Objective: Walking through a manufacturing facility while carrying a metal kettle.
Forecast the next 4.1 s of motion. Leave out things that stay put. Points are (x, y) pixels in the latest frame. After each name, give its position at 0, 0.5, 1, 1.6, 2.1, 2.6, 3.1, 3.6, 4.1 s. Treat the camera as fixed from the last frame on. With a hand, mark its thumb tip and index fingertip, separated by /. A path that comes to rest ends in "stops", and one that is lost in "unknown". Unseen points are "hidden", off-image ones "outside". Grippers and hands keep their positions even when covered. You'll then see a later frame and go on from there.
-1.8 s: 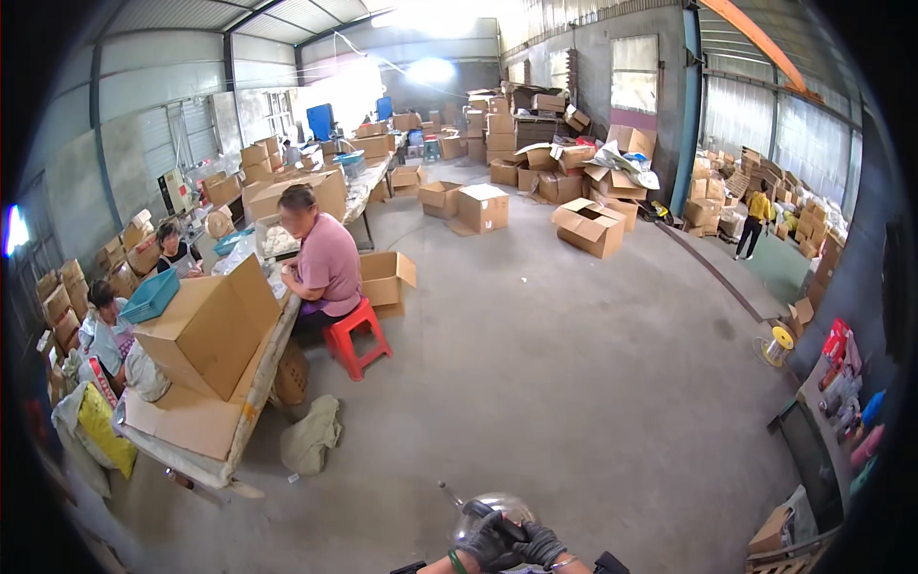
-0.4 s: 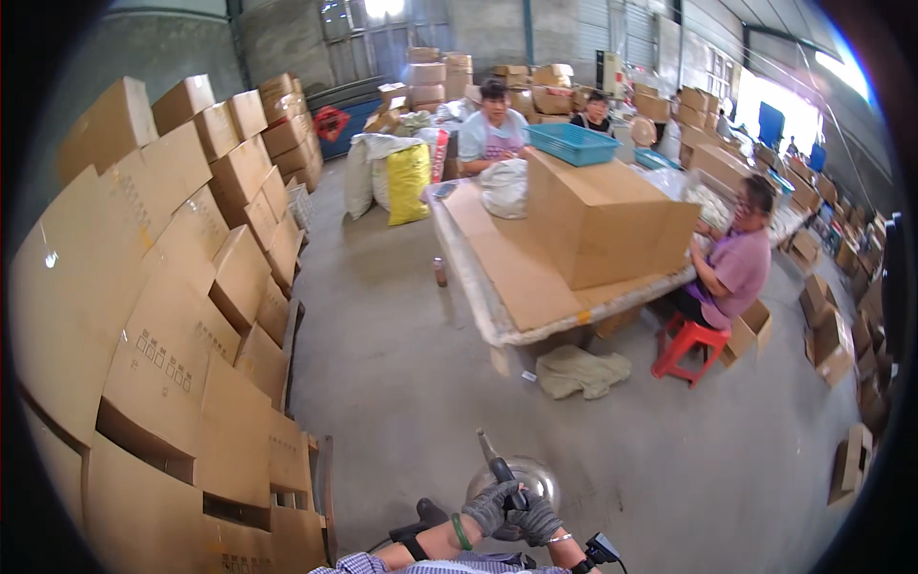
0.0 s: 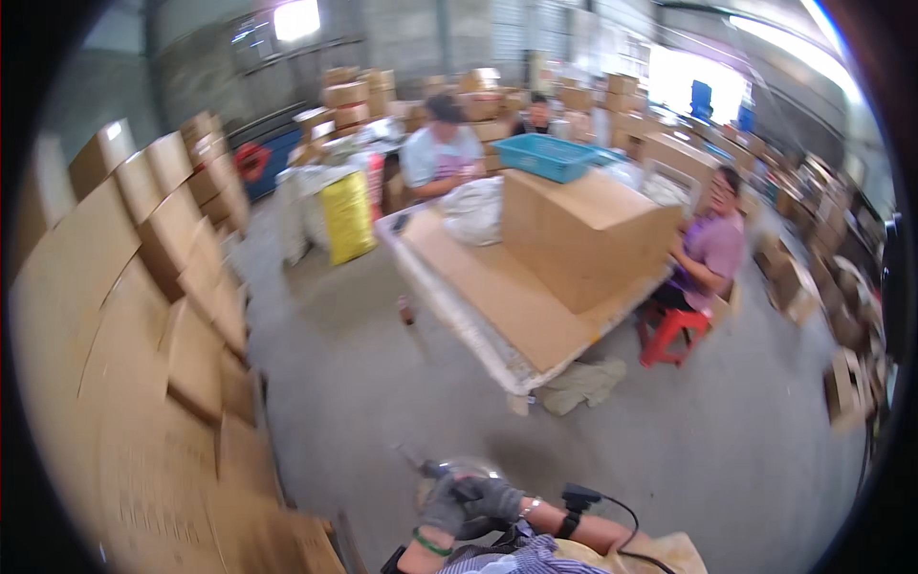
metal kettle with black handle: (462, 489) (349, 349) (326, 269) (319, 215) (336, 181) (369, 161) (403, 135) (441, 124) (481, 114)
left hand: (461, 478)/(471, 476) (329, 341)/(339, 343) (303, 272)/(309, 276) (313, 210)/(314, 212) (335, 177)/(335, 179) (370, 157)/(372, 159) (403, 129)/(406, 133) (444, 122)/(446, 124) (483, 111)/(484, 113)
right hand: (466, 508)/(456, 478) (352, 336)/(350, 336) (323, 254)/(319, 255) (327, 213)/(329, 213) (344, 184)/(345, 185) (371, 163)/(374, 163) (404, 138)/(408, 140) (437, 125)/(443, 126) (476, 115)/(482, 116)

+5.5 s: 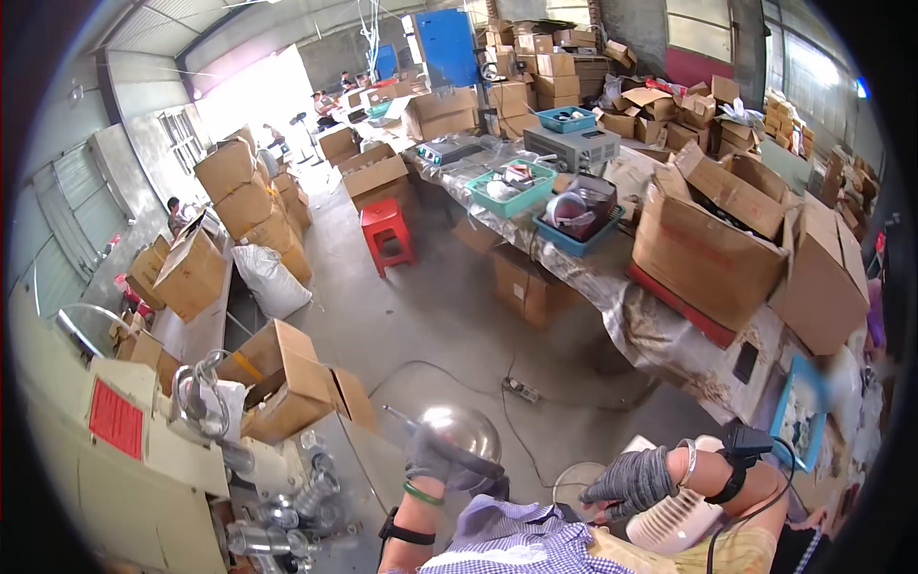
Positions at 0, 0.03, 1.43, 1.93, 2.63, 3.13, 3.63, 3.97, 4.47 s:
metal kettle with black handle: (456, 445) (450, 436) (307, 240) (303, 207) (298, 173) (303, 156) (305, 145) (304, 142) (299, 136)
left hand: (427, 427)/(433, 429) (422, 415)/(429, 415) (296, 237)/(298, 239) (293, 205)/(294, 206) (293, 172)/(293, 173) (302, 153)/(302, 155) (304, 143)/(305, 144) (303, 140)/(304, 141) (297, 136)/(298, 137)
right hand: (597, 524)/(585, 510) (589, 505)/(575, 491) (320, 165)/(314, 168) (313, 145)/(308, 148) (340, 199)/(343, 202) (333, 190)/(338, 192) (338, 169)/(341, 170) (347, 166)/(348, 167) (309, 137)/(310, 137)

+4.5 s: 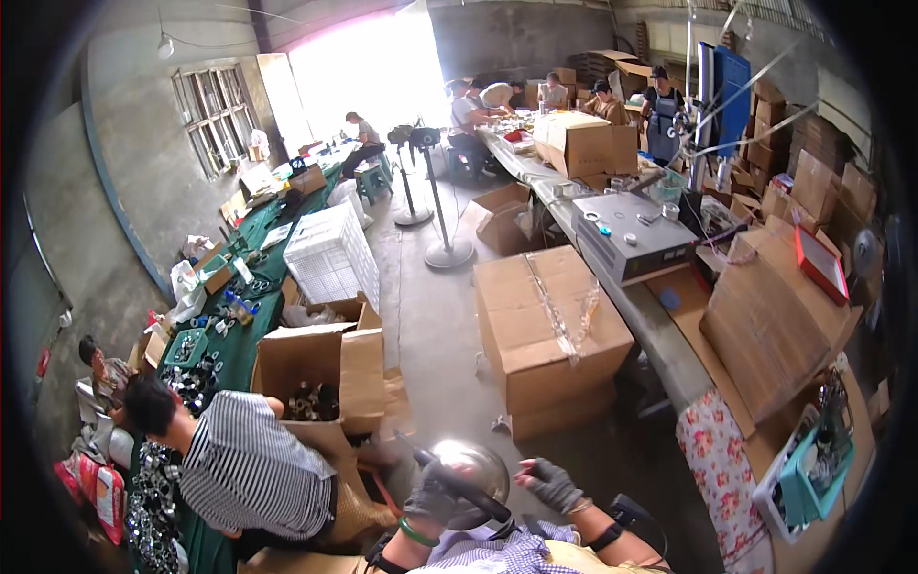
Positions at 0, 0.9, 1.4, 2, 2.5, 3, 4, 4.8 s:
metal kettle with black handle: (463, 481) (417, 286) (417, 246) (398, 206) (388, 188) (388, 182) (426, 181) (395, 190)
left hand: (442, 467)/(452, 466) (404, 270)/(407, 276) (403, 233)/(407, 238) (391, 202)/(392, 205) (380, 183)/(383, 185) (386, 175)/(388, 177) (411, 188)/(415, 190) (369, 203)/(371, 205)
right hand: (523, 481)/(523, 468) (497, 355)/(501, 354) (496, 350)/(498, 358) (443, 234)/(446, 234) (385, 192)/(388, 191) (384, 184)/(389, 184) (425, 181)/(432, 178) (397, 187)/(402, 188)

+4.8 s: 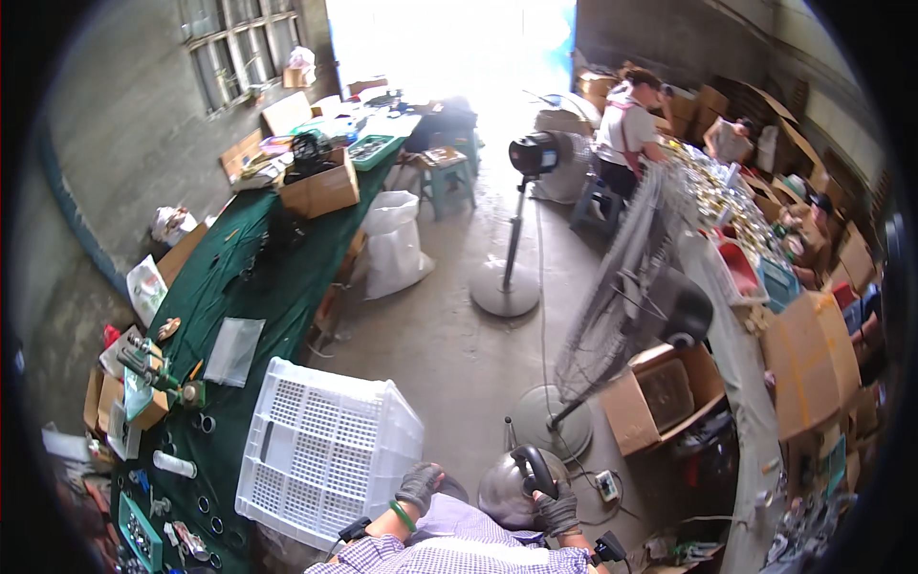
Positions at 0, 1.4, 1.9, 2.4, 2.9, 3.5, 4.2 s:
metal kettle with black handle: (524, 488) (408, 298) (425, 234) (452, 174) (476, 146) (498, 114) (517, 97)
left hand: (438, 468)/(441, 467) (362, 335)/(368, 339) (359, 272)/(361, 273) (378, 198)/(377, 197) (422, 152)/(422, 153) (457, 129)/(457, 132) (473, 96)/(469, 96)
right hand: (534, 494)/(546, 484) (408, 291)/(410, 293) (423, 229)/(427, 231) (455, 167)/(458, 166) (476, 141)/(481, 142) (505, 109)/(507, 110) (520, 94)/(522, 94)

